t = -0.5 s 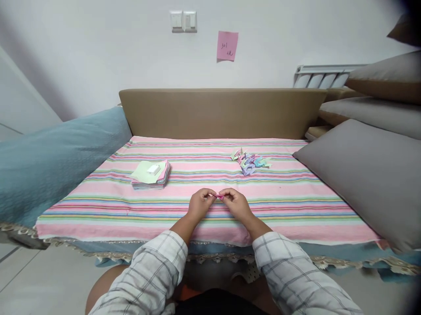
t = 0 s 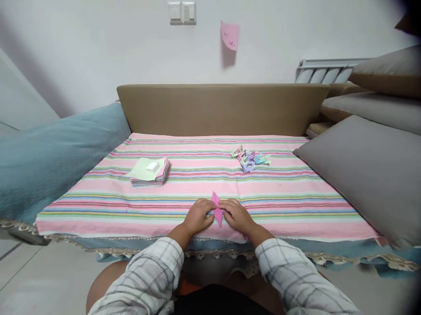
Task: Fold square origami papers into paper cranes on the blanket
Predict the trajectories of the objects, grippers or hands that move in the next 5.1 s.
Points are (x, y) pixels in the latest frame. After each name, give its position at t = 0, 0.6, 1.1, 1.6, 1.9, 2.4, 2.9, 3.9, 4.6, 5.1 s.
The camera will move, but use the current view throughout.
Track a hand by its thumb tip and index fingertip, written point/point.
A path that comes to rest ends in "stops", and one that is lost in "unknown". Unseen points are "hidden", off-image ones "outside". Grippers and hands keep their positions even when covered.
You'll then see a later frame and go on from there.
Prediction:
left hand: (213, 216)/(219, 209) (217, 216)/(220, 209) (216, 208)/(218, 208) (216, 207)/(214, 208) (214, 204)/(214, 208) (215, 204)/(212, 208) (213, 204)/(212, 208) (214, 205)/(216, 198) (214, 205)/(211, 196) (213, 204)/(211, 198)
right hand: (225, 212)/(217, 208) (223, 210)/(217, 206) (221, 211)/(217, 206) (219, 207)/(218, 205) (220, 203)/(219, 206) (220, 202)/(221, 207) (220, 203)/(222, 206) (220, 202)/(217, 200) (221, 203)/(219, 197) (220, 203)/(218, 196)

